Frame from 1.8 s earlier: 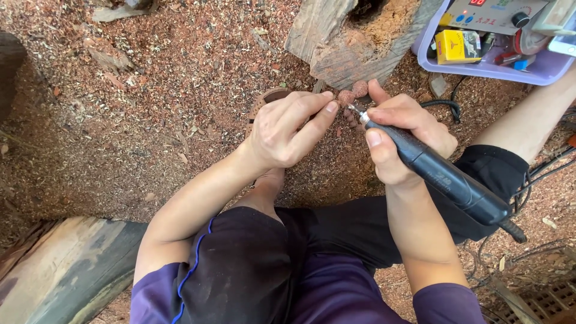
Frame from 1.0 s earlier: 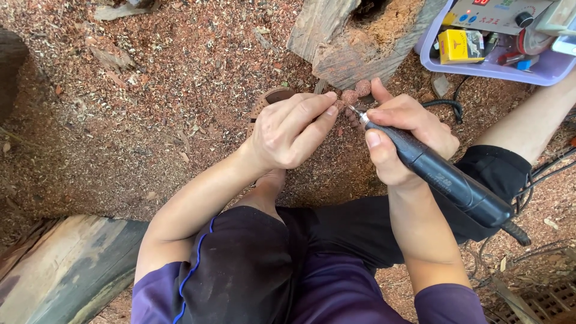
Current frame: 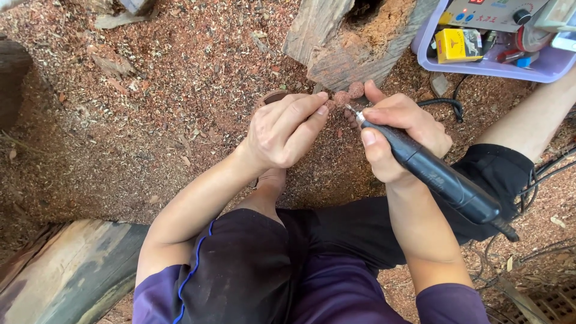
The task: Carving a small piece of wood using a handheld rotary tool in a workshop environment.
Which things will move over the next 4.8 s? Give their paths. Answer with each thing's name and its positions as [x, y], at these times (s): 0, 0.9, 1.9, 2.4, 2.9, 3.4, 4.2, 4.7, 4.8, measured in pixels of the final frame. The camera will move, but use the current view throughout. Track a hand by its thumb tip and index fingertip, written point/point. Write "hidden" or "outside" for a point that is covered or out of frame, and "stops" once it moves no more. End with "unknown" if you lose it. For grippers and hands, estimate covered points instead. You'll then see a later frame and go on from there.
black handheld rotary tool: [430, 171] [430, 168] [444, 170] [463, 173] [517, 196] [522, 192] [441, 137] [453, 148] [464, 144]
carved wooden piece with a row of beads: [352, 119] [352, 119] [352, 119] [352, 119] [352, 119] [368, 122] [345, 78] [344, 106] [355, 115]
left hand: [322, 112]/[320, 109] [318, 110]/[317, 109] [329, 114]/[331, 109] [325, 119]/[327, 116] [323, 140]/[328, 129] [352, 121]/[358, 122] [320, 95]/[324, 91] [332, 112]/[330, 101] [343, 124]/[338, 112]
right hand: [368, 127]/[368, 114] [367, 125]/[368, 112] [387, 125]/[389, 109] [408, 134]/[418, 112] [499, 165]/[492, 146] [505, 158]/[495, 141] [406, 100]/[412, 70] [436, 109]/[449, 71] [453, 96]/[461, 58]

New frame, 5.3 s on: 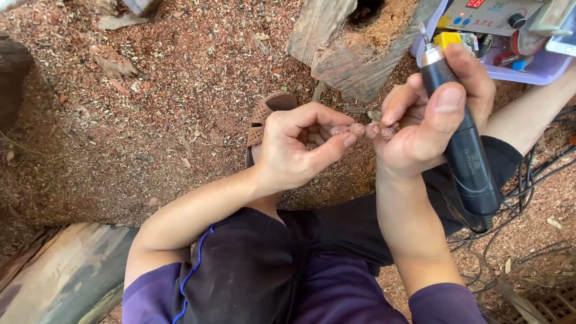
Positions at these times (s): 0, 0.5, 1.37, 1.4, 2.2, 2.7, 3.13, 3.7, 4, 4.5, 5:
black handheld rotary tool: [462, 138] [465, 137] [415, 165] [412, 166] [395, 163] [394, 163] [393, 162] [391, 162] [391, 161] [392, 159] [407, 164]
carved wooden piece with a row of beads: [364, 131] [369, 131] [357, 91] [357, 91] [354, 89] stops
left hand: [353, 139]/[351, 125] [351, 140]/[352, 107] [337, 111]/[331, 106] [336, 109]/[332, 104] [332, 104]/[330, 99] [332, 105]/[327, 98] [333, 103]/[327, 97] [331, 104]/[325, 99] [329, 102]/[324, 96] [328, 101]/[323, 95] [331, 108]/[327, 105]
right hand: [453, 94]/[453, 58] [453, 97]/[455, 61] [383, 144]/[393, 118] [379, 141]/[390, 116] [358, 123]/[366, 107] [357, 123]/[367, 105] [359, 125]/[365, 107] [358, 126]/[364, 109] [355, 127]/[363, 108] [351, 124]/[363, 106] [376, 129]/[383, 107]

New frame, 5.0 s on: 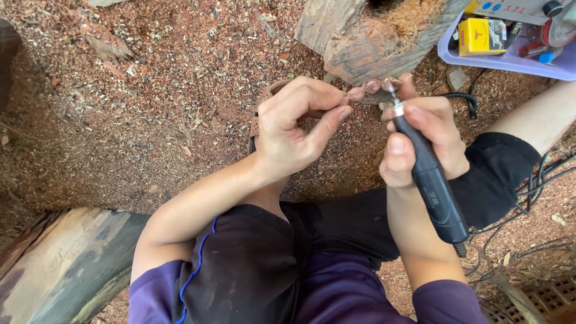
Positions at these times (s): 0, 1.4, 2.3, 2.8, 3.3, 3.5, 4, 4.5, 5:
black handheld rotary tool: [428, 172] [411, 169] [408, 170] [410, 172] [410, 172] [412, 172] [423, 178] [413, 173] [414, 173]
left hand: [346, 105]/[342, 102] [347, 102]/[347, 107] [347, 101]/[346, 104] [346, 101]/[346, 105] [346, 102]/[344, 102] [346, 101]/[345, 101] [343, 104]/[352, 107] stops
right hand: [396, 131]/[406, 107] [380, 126]/[388, 107] [372, 131]/[380, 110] [374, 129]/[379, 110] [375, 130]/[379, 110] [377, 132]/[382, 113] [391, 138]/[397, 113] [381, 134]/[386, 111] [380, 135]/[384, 113]

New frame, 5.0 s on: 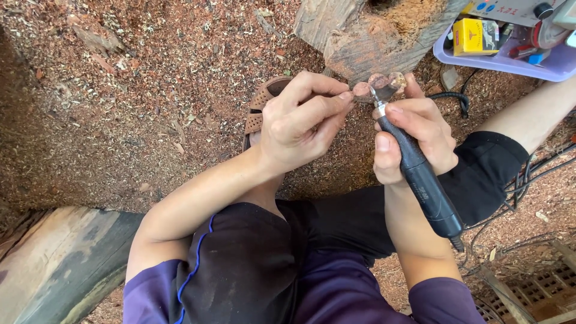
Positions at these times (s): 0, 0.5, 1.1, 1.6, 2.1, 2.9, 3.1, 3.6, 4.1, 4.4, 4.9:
black handheld rotary tool: [417, 169] [418, 169] [427, 165] [425, 165] [422, 163] [435, 173] [435, 172] [427, 174] [435, 176] [427, 173] [435, 175]
carved wooden piece with a row of beads: [376, 83] [377, 84] [377, 81] [377, 79] [375, 78] [380, 81] [378, 81] [380, 83] [387, 78] stops
left hand: [347, 97]/[353, 104] [347, 102]/[347, 100] [351, 101]/[348, 97] [352, 101]/[348, 97] [349, 97]/[345, 93] [358, 103]/[364, 89] [357, 101]/[362, 93] [355, 101]/[362, 95] [355, 96]/[359, 100] [349, 100]/[357, 107] [348, 98]/[359, 102]
right hand: [382, 131]/[386, 110] [381, 128]/[386, 107] [390, 121]/[396, 100] [385, 122]/[389, 102] [379, 123]/[383, 104] [403, 127]/[411, 106] [403, 125]/[411, 102] [398, 129]/[406, 107] [405, 131]/[413, 107] [391, 135]/[407, 111] [398, 140]/[413, 115]

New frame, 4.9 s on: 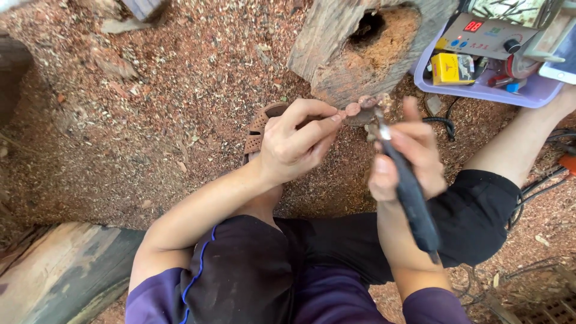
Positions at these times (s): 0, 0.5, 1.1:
black handheld rotary tool: [409, 189] [481, 228] [501, 233]
carved wooden piece with a row of beads: [365, 103] [353, 104] [361, 110]
left hand: [332, 122]/[342, 125] [338, 123]/[334, 114] outside
right hand: [376, 159]/[387, 136] [468, 191]/[476, 174] [495, 204]/[498, 181]

